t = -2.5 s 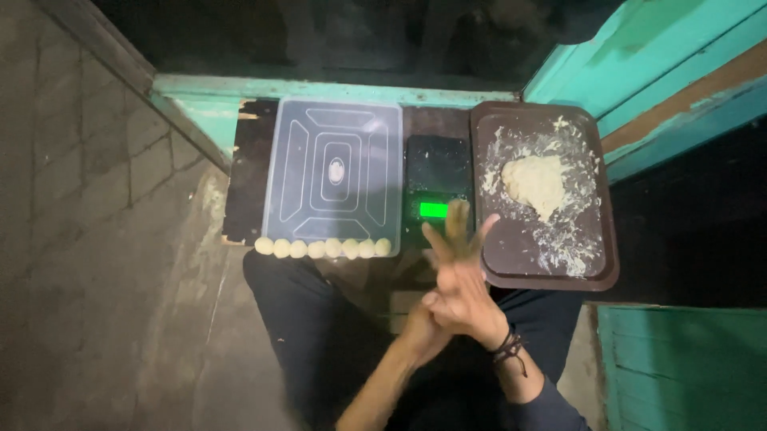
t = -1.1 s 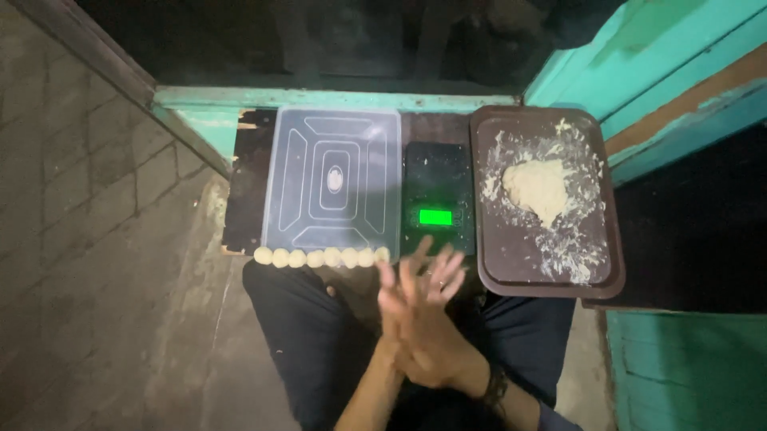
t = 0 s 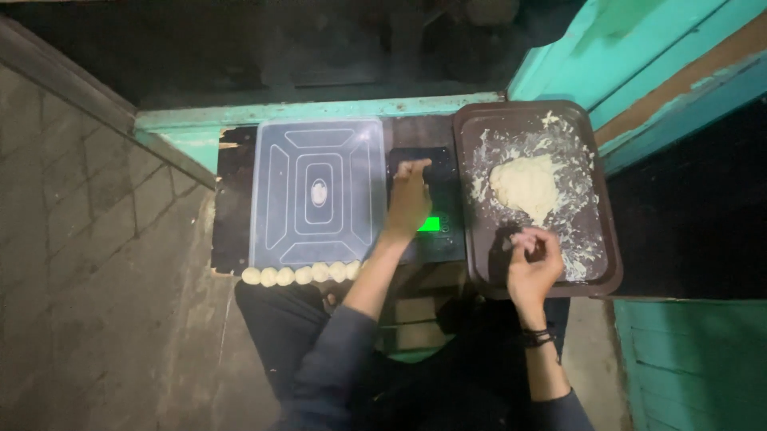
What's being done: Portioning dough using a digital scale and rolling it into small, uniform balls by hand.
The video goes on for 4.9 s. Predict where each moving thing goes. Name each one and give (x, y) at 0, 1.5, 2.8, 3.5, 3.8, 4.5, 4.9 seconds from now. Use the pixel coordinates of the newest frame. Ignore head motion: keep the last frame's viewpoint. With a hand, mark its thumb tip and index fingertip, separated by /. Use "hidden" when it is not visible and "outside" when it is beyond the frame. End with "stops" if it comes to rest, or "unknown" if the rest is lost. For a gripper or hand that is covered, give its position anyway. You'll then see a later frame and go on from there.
left hand: (425, 189)/(430, 163) (404, 319)/(405, 311) (407, 323)/(412, 312) (406, 318)/(409, 310) (397, 319)/(403, 309) stops
right hand: (516, 239)/(524, 227) (432, 181)/(435, 162) (517, 211)/(518, 207) (463, 190)/(456, 189) (432, 180)/(430, 177) (449, 160)/(446, 155) (425, 178)/(428, 159)

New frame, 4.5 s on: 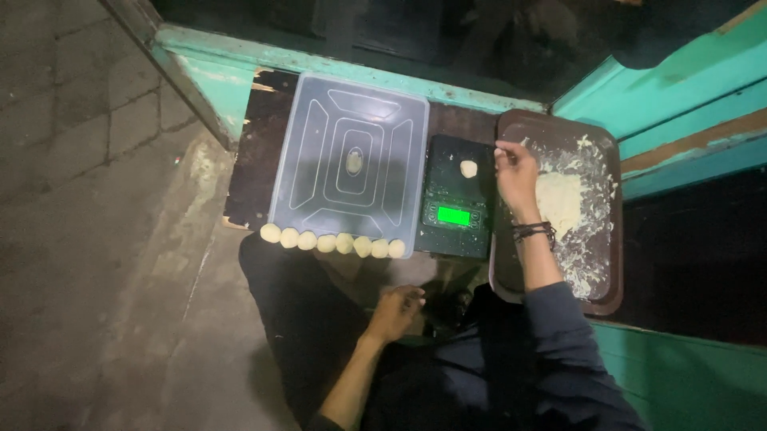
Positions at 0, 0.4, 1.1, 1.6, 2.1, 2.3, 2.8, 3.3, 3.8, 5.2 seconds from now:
small round dough ball: (469, 169) (466, 168) (464, 218) hidden hidden hidden (463, 165) (463, 165) (455, 169) (410, 251)
left hand: (418, 303)/(422, 295) (417, 303)/(422, 293) (469, 240)/(453, 211) (470, 229)/(481, 230) (392, 226)/(444, 204) (327, 238)/(369, 209) (419, 295)/(430, 297) (423, 292)/(420, 291) (419, 292)/(417, 289) (472, 310)/(466, 297)
right hand: (500, 153)/(496, 147) (470, 166)/(477, 148) (469, 229)/(475, 214) (507, 228)/(491, 187) (441, 320)/(438, 256) (432, 304)/(415, 269) (477, 154)/(475, 144) (580, 124)/(577, 116) (454, 172)/(454, 161) (529, 233)/(542, 220)

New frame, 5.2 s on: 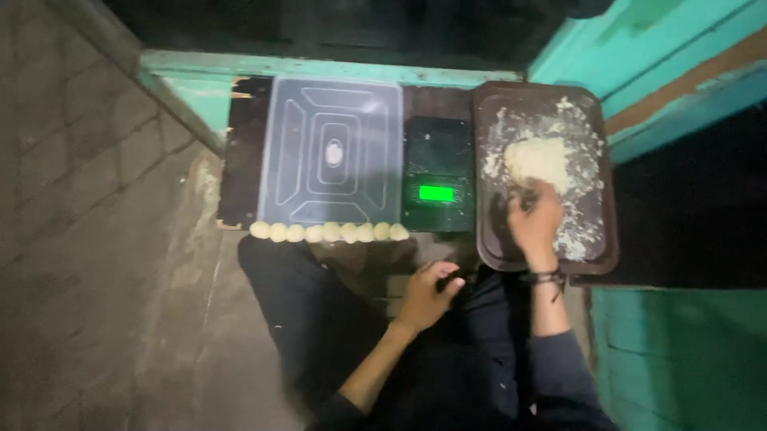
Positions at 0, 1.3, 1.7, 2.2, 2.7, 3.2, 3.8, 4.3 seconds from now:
ragged piece of dough: hidden (529, 185) (528, 183) (463, 135) (435, 138) (446, 136) stops
left hand: (460, 280)/(455, 268) (505, 273)/(498, 240) (502, 274)/(498, 240) (498, 270)/(492, 241) (487, 266)/(490, 238) (499, 271)/(494, 239) (500, 271)/(496, 238) (503, 267)/(500, 235)
right hand: (511, 200)/(523, 184) (526, 199)/(531, 180) (522, 195)/(525, 181) (475, 150)/(468, 122) (444, 144)/(443, 136) (518, 190)/(516, 169) (511, 197)/(511, 192) (495, 209)/(494, 194)

